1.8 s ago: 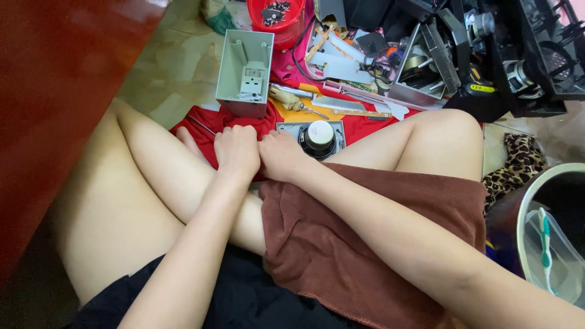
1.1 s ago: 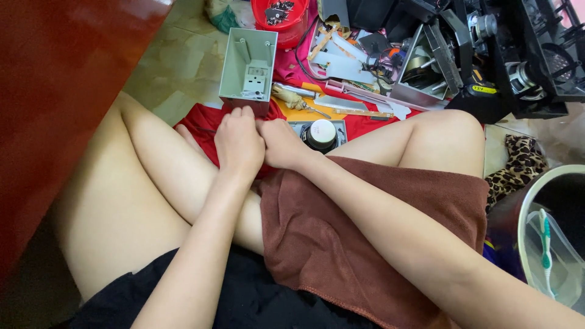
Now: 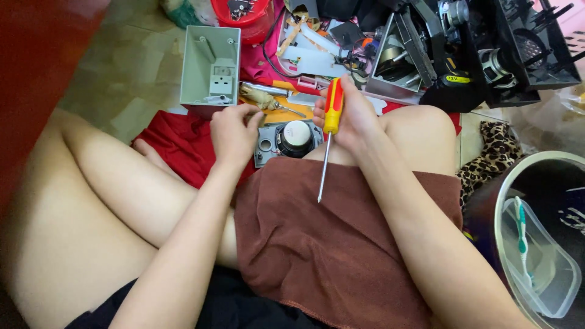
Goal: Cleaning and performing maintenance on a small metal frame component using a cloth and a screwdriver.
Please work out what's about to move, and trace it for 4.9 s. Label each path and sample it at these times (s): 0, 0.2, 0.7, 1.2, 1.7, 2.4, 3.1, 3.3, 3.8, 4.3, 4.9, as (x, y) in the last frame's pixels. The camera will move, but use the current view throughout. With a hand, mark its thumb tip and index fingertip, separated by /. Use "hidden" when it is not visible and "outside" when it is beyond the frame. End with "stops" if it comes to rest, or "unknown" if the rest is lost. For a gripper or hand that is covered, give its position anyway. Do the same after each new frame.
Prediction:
yellow and red screwdriver: (331, 128) (331, 126) (329, 126) (330, 125) (329, 125) (333, 120) (341, 105) (345, 89) (354, 86) (320, 119) (314, 124)
gray frame plate with small round speaker: (288, 143) (288, 143) (288, 143) (288, 143) (288, 143) (288, 143) (292, 136) (293, 136) (259, 142) (252, 143) (252, 144)
left hand: (259, 115)/(260, 113) (259, 109)/(265, 106) (261, 100)/(264, 93) (260, 103)/(266, 99) (261, 101)/(264, 97) (255, 116)/(264, 111) (304, 147)/(298, 110) (300, 150)/(299, 117) (270, 155)/(264, 119) (262, 155)/(253, 130) (269, 155)/(252, 121)
right hand: (350, 73)/(324, 91) (349, 72)/(324, 89) (348, 70)/(323, 85) (349, 70)/(324, 86) (349, 70)/(324, 85) (346, 61)/(332, 87) (388, 60)/(348, 79) (385, 66)/(370, 74) (378, 65)/(371, 68) (314, 102)/(317, 102) (309, 107)/(311, 105)

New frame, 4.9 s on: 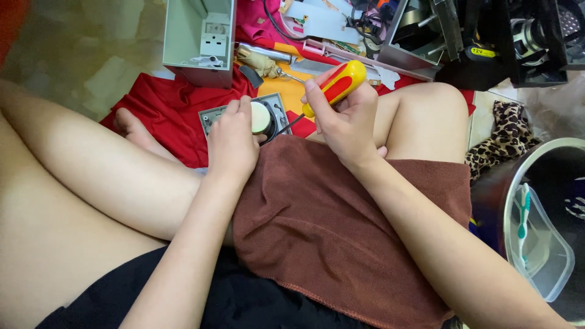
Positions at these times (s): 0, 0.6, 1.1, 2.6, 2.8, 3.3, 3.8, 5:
yellow and red screwdriver: (316, 103) (309, 117) (291, 120) (273, 121) (270, 120) (269, 115) (265, 107) (270, 98)
gray frame plate with small round speaker: (246, 123) (246, 121) (242, 127) (230, 129) (231, 130) (233, 127) (238, 126) (238, 126)
left hand: (263, 137)/(245, 99) (262, 138)/(247, 99) (279, 139)/(283, 115) (277, 132)/(279, 117) (277, 129)/(279, 111) (274, 123)/(276, 108) (223, 119)/(222, 106) (211, 104)/(210, 101)
right hand: (311, 83)/(313, 81) (286, 115)/(288, 113) (276, 117)/(288, 110) (275, 137)/(268, 114) (273, 134)/(268, 112) (270, 130)/(267, 104) (265, 125)/(263, 98) (267, 117)/(269, 91)

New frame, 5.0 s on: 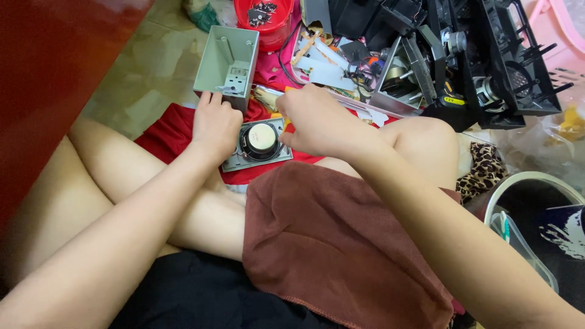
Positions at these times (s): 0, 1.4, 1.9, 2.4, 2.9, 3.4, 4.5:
yellow and red screwdriver: (287, 123) (287, 128) (282, 129) (283, 135) (288, 138) (289, 134) (294, 131)
left hand: (229, 127)/(228, 124) (263, 148)/(258, 125) (292, 143)/(284, 131) (288, 147)/(282, 130) (292, 144)/(283, 126) (293, 141)/(285, 127) (294, 142)/(293, 125)
right hand: (284, 140)/(286, 117) (283, 142)/(289, 127) (277, 151)/(285, 132) (285, 154)/(285, 137) (290, 150)/(290, 129) (283, 148)/(292, 127) (296, 146)/(293, 125)

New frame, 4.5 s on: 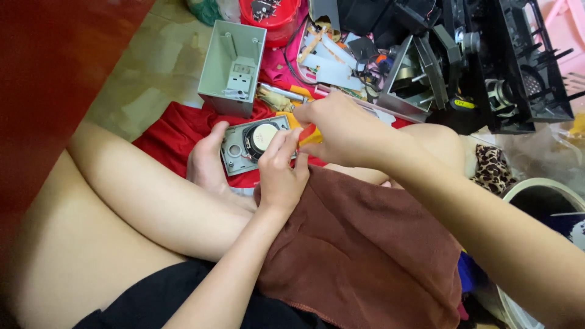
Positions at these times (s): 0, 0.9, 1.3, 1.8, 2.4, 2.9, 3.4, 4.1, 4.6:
right hand: (308, 152)/(305, 130) (309, 150)/(295, 142) (312, 153)/(293, 148) (301, 146)/(312, 119) (307, 147)/(300, 128) (313, 142)/(295, 137) (319, 137)/(294, 143) (304, 143)/(305, 125) (321, 142)/(301, 143)

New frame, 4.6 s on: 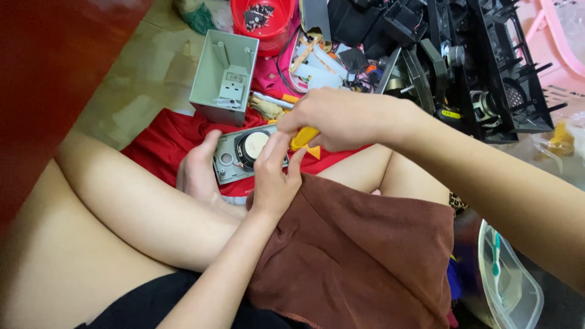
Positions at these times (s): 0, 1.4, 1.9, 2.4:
right hand: (315, 146)/(295, 147) (310, 137)/(298, 140) (296, 153)/(297, 130) (313, 147)/(297, 138)

